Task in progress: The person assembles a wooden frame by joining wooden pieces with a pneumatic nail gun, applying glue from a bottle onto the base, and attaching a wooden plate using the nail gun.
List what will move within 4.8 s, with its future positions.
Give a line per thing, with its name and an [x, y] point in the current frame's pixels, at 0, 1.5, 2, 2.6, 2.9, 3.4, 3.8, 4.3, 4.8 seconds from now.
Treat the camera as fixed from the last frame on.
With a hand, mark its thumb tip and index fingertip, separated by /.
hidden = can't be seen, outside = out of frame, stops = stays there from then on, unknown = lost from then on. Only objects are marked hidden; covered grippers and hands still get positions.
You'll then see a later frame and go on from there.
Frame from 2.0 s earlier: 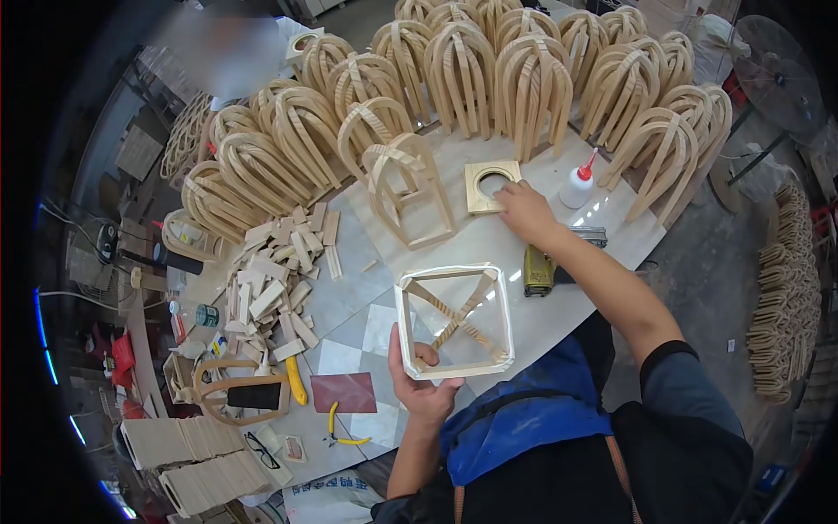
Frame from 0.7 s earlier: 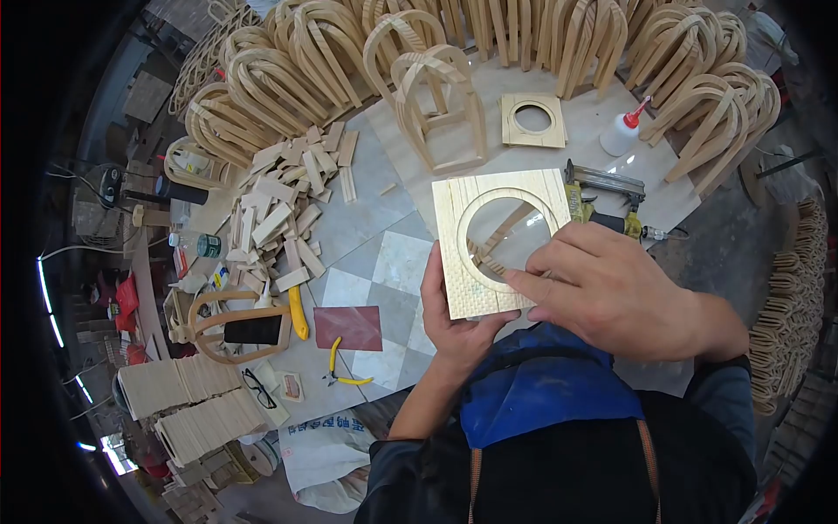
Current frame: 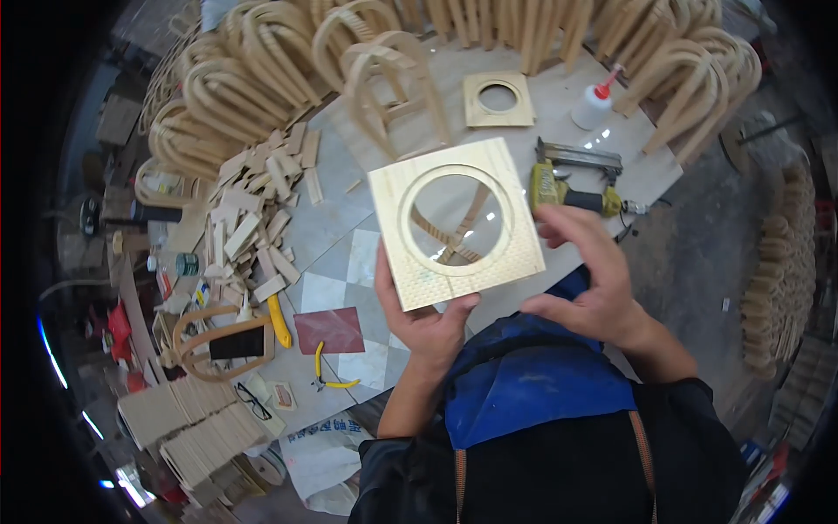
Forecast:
arched wooden lantern frame: [453, 236] hidden [454, 242] [455, 256] [450, 250] [455, 240] [449, 210] [462, 246] [456, 255]
square wooden plate with round hole: [456, 223] [472, 219] [447, 240] [458, 253] [461, 262] [454, 249] [434, 215] [414, 241] [450, 245]
right hand: [523, 299]/[543, 210] [528, 283]/[548, 233] [549, 269]/[558, 211] [536, 252]/[515, 193] [537, 264]/[518, 207] [524, 267]/[515, 206] [498, 276]/[504, 214] [535, 230]/[528, 164] [531, 233]/[509, 181]

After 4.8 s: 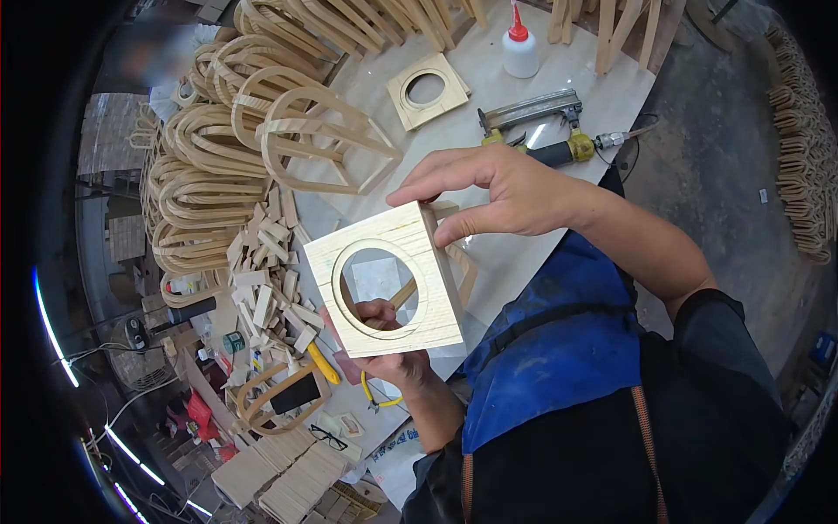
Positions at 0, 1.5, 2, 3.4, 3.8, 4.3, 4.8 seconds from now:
arched wooden lantern frame: [409, 278] [413, 274] [408, 268] [390, 249] [396, 230] [387, 236] [373, 248]
square wooden plate with round hole: [381, 283] [462, 292] [451, 273] [376, 246] [362, 230] [367, 225] [375, 239]
left hand: [389, 349]/[323, 301] [467, 373]/[398, 305] [453, 359]/[379, 287] [354, 307]/[322, 248] [342, 277]/[306, 232] [345, 282]/[307, 238] [358, 320]/[320, 246]
right hand: [445, 247]/[397, 209] [531, 275]/[499, 226] [518, 251]/[491, 202] [450, 221]/[416, 180] [426, 210]/[391, 165] [472, 192]/[444, 152] [545, 171]/[513, 142]

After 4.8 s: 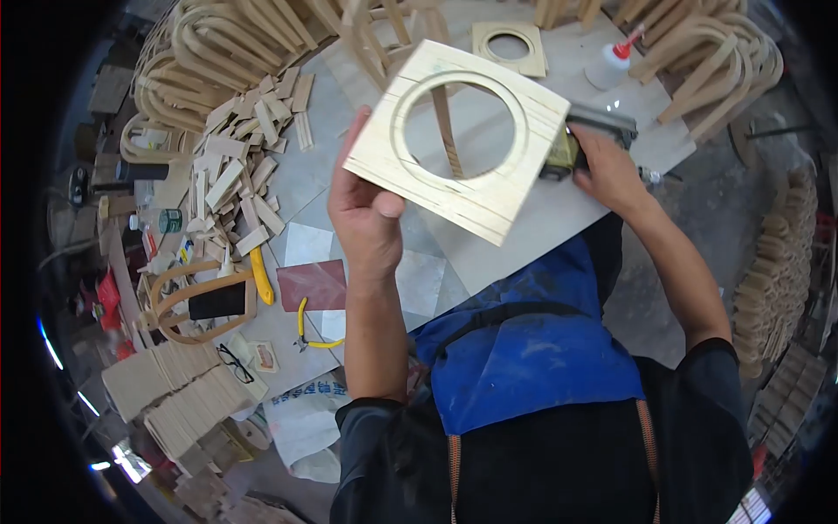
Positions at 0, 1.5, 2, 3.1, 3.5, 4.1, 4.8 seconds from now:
arched wooden lantern frame: [448, 141] [435, 161] stops
square wooden plate with round hole: [457, 134] [517, 154] [526, 152] stops
yellow-green pneumatic nail gun: [583, 147] [706, 194] [696, 179] [717, 204] [718, 212] [714, 210] [710, 208]
left hand: [401, 213]/[364, 118] [521, 253]/[470, 137] [526, 259]/[475, 140] [528, 264]/[478, 143] [527, 266]/[489, 153] [526, 264]/[490, 154] [511, 240]/[484, 151]
right hand: [589, 171]/[576, 132] [726, 279]/[678, 252] [709, 251]/[669, 240] [740, 254]/[684, 252] [749, 227]/[694, 243] unknown

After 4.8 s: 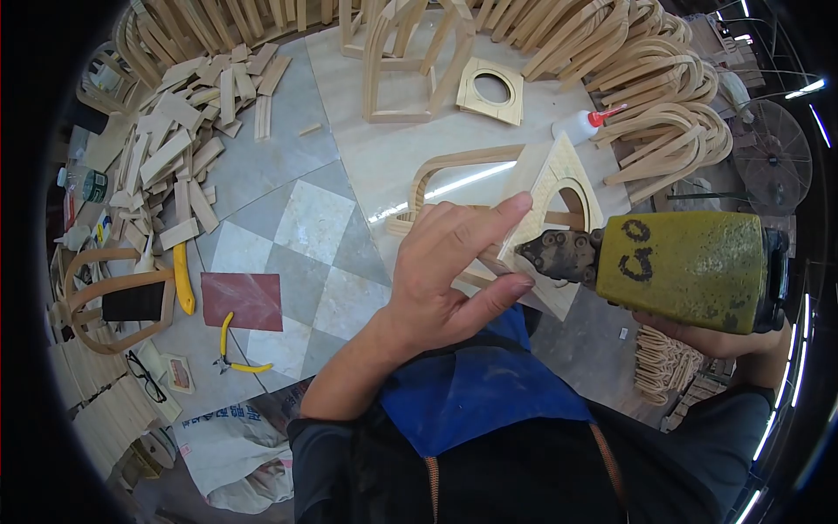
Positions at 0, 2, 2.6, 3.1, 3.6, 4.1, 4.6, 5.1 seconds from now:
arched wooden lantern frame: [471, 199] [475, 203] [478, 204] [515, 225] [476, 200] [459, 161] stops
square wooden plate with round hole: [560, 216] [563, 221] [566, 224] [528, 201] [513, 175] [514, 158] [524, 171] [527, 173]
yellow-green pneumatic nail gun: [663, 267] [665, 276] [662, 289] [689, 257] [658, 236] [650, 221] [645, 237] [638, 240]
left hand: [528, 285]/[526, 202] [535, 301]/[536, 212] [535, 303]/[539, 214] [470, 232]/[455, 151] [420, 186]/[394, 114] [509, 239]/[439, 160] [511, 248]/[465, 171] [506, 252]/[469, 177]
right hand: [681, 297]/[640, 301] [678, 300]/[641, 298] [675, 361]/[640, 305] [680, 325]/[673, 282] [647, 306]/[642, 252] [635, 290]/[631, 228] [631, 310]/[626, 245] [625, 321]/[616, 263]

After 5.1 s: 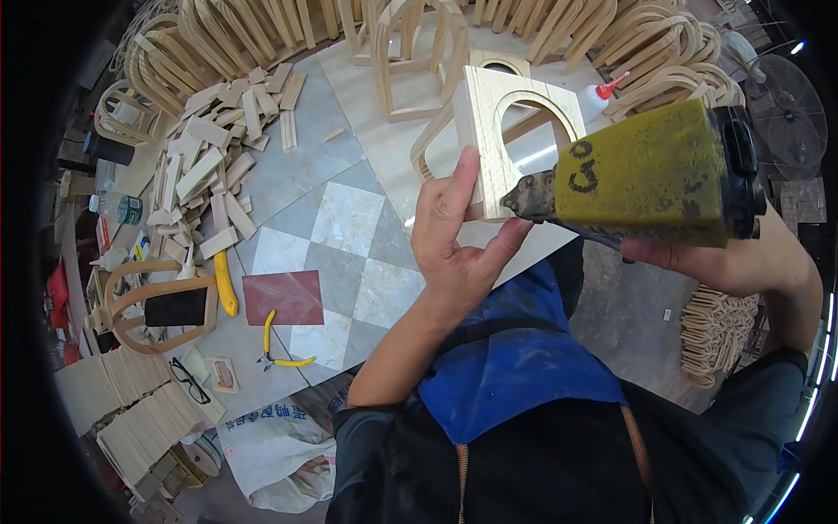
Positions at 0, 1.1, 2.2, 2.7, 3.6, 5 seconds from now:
arched wooden lantern frame: [469, 138] [469, 134] [473, 133] [474, 129] [509, 140] [498, 148]
square wooden plate with round hole: [528, 140] [492, 117] [519, 134] [525, 131] [517, 131] [528, 137]
yellow-green pneumatic nail gun: [635, 181] [637, 150] [631, 178] [624, 162] [645, 145] [645, 160]
left hand: [522, 219]/[473, 148] [518, 216]/[433, 153] [525, 210]/[459, 145] [529, 209]/[469, 142] [504, 200]/[444, 129] [527, 207]/[469, 137]
right hand: [637, 265]/[617, 205] [641, 225]/[623, 160] [636, 251]/[620, 189] [628, 243]/[605, 171] [651, 224]/[634, 166] [639, 241]/[621, 169]

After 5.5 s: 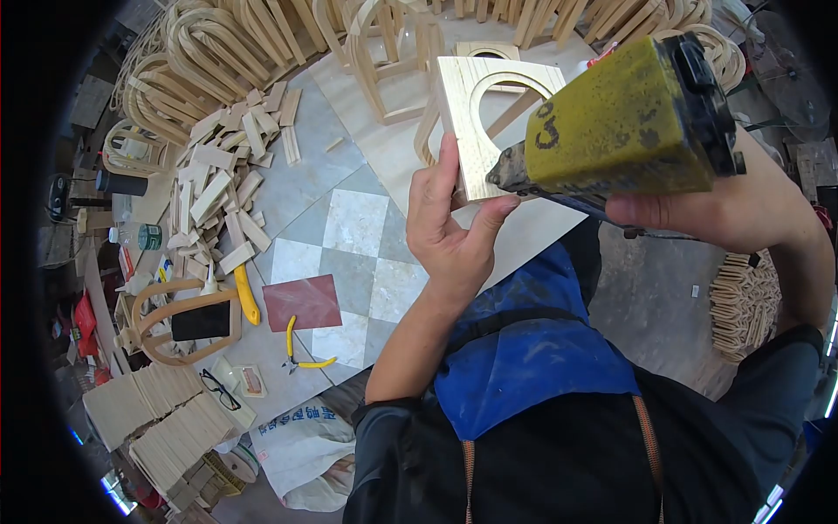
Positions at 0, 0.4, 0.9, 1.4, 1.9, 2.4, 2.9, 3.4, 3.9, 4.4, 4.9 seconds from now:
arched wooden lantern frame: [469, 135] [468, 133] [508, 170] [515, 235] [487, 226] [478, 202] [472, 201] [470, 204] [476, 201] [501, 215] [497, 231]
square wooden plate with round hole: [507, 122] [509, 120] [504, 105] [541, 165] [518, 178] [503, 162] [503, 162] [503, 161] [507, 164] [524, 176] [519, 183]
yellow-green pneumatic nail gun: [613, 131] [615, 130] [615, 103] [684, 173] [626, 196] [565, 194] [555, 200] [553, 198] [570, 206] [632, 240] [611, 277]
left hand: [511, 198]/[447, 136] [516, 196]/[453, 132] [511, 175]/[452, 109] [498, 174]/[486, 138] [490, 176]/[485, 160] [490, 183]/[498, 152] [486, 185]/[496, 157] [484, 185]/[494, 156] [488, 182]/[495, 159] stops
right hand: [621, 219]/[594, 141] [628, 214]/[598, 141] [629, 186]/[609, 129] [675, 209]/[668, 173] [637, 227]/[635, 197] [570, 200]/[556, 172] [564, 197]/[550, 172] [560, 197]/[550, 171] [575, 205]/[563, 177] [626, 254]/[623, 220] [610, 289]/[612, 253]

